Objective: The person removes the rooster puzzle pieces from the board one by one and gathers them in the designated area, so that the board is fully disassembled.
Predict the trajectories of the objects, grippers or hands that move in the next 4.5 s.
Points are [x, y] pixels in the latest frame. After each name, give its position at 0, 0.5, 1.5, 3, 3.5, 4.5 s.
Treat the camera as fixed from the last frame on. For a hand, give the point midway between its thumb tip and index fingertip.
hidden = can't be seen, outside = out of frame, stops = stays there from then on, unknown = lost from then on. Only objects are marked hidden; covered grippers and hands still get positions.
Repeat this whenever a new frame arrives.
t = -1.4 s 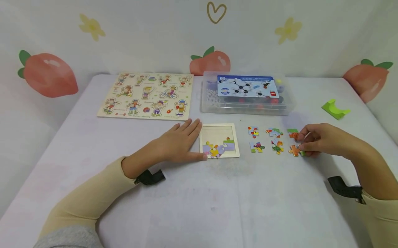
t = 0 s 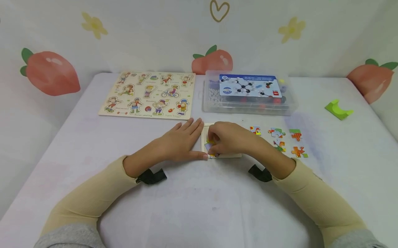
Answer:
purple puzzle piece with pink flowers and yellow tab: [208, 147] [208, 147] [209, 145] [244, 156] [265, 166] [264, 168]
yellow and purple puzzle piece: [213, 153] [214, 152] hidden [220, 143] stops
right hand: [208, 149] [208, 150] [212, 146] [244, 154] [265, 163] [249, 157]

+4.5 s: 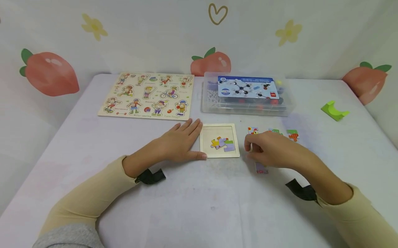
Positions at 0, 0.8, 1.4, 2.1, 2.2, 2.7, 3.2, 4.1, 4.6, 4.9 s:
yellow and purple puzzle piece: [218, 143] [217, 143] [229, 144] [267, 161] [272, 164] [279, 167] stops
right hand: [247, 156] [218, 145] [234, 144] [276, 161] [280, 164] [282, 168] [280, 162] [226, 146] [226, 148] [227, 151]

